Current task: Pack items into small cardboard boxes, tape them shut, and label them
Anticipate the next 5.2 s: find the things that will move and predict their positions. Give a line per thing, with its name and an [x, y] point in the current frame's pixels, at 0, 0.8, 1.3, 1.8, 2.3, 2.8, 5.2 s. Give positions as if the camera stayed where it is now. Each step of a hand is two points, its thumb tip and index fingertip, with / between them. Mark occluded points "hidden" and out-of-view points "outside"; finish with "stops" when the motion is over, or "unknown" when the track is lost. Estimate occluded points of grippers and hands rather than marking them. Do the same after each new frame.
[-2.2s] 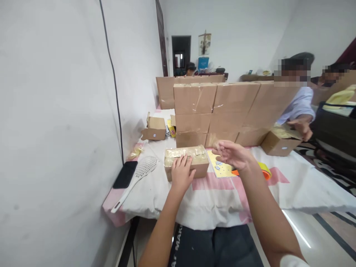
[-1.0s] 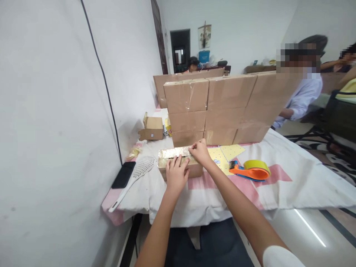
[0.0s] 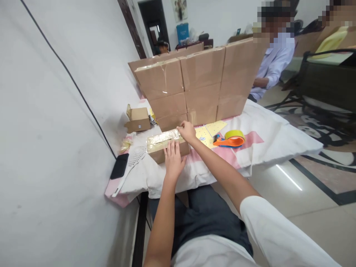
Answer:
small blue and white sticker label: hidden hidden [203, 140] [200, 139] [202, 144] [209, 140] [188, 139]
left hand: [184, 155]/[178, 141] [179, 201]/[182, 201] [179, 201]/[182, 201] [183, 193]/[184, 189] [201, 146]/[203, 149] [204, 142]/[206, 134] [151, 150]/[149, 145]
right hand: [177, 126]/[180, 126] [202, 137]/[202, 140] [202, 139]/[201, 141] [204, 135]/[205, 137] [204, 141]/[206, 143] [212, 137]/[211, 140] [187, 140]/[187, 139]

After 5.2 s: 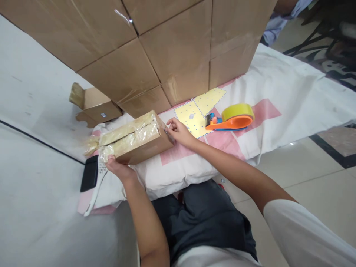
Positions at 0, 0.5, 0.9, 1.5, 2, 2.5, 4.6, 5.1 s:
long taped cardboard box: [137, 141] [140, 140] [140, 141] [141, 141] [140, 141] [141, 140] hidden [294, 63]
small blue and white sticker label: [168, 128] [170, 136] [170, 137] [168, 134] [169, 136] [170, 132] hidden hidden
left hand: [112, 155]/[111, 146] [112, 155]/[111, 147] [113, 155]/[111, 148] [112, 155]/[109, 147] [112, 155]/[110, 147] [112, 156]/[110, 147] [117, 157]/[132, 149] [128, 155]/[132, 150]
right hand: [166, 130]/[167, 128] [170, 139]/[166, 139] [171, 140]/[167, 140] [168, 136]/[164, 133] [170, 138]/[166, 139] [170, 135]/[165, 134] unknown

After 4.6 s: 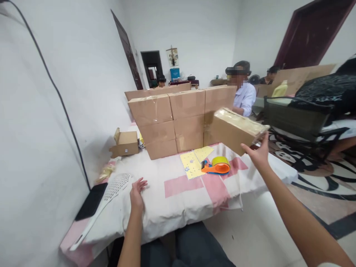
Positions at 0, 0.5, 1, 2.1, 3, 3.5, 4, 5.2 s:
small cardboard box with flaps: [125, 144] [125, 144] [124, 143] [154, 174] [152, 177] stops
small green and white carton: hidden [141, 143] [141, 143] [141, 143] [140, 142] [131, 143] hidden hidden
left hand: [133, 182]/[143, 179] [142, 182]/[144, 180] [114, 151]/[107, 148] [133, 158]/[131, 163] [144, 145]/[140, 142] [139, 148]/[134, 146] unknown

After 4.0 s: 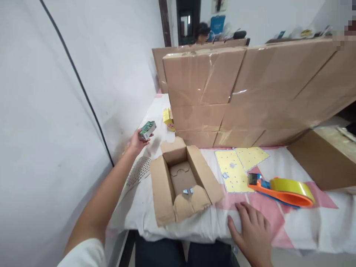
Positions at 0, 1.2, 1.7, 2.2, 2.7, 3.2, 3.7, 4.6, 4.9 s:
small cardboard box with flaps: [184, 183] [184, 183] [184, 183] [184, 186] [184, 189] [182, 193] [179, 182] [176, 186] [185, 191]
right hand: [232, 215]/[236, 205] [234, 217]/[237, 209] [234, 220]/[237, 211] [234, 220]/[237, 211] [223, 219]/[220, 202] [190, 223]/[185, 207] [194, 220]/[192, 198] [187, 220]/[185, 205] [190, 221]/[199, 194]

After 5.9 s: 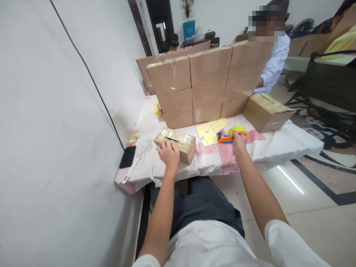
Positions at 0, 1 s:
orange tape dispenser with yellow tape: [232, 139] [225, 151]
left hand: [172, 145]/[172, 143] [220, 161]/[222, 163]

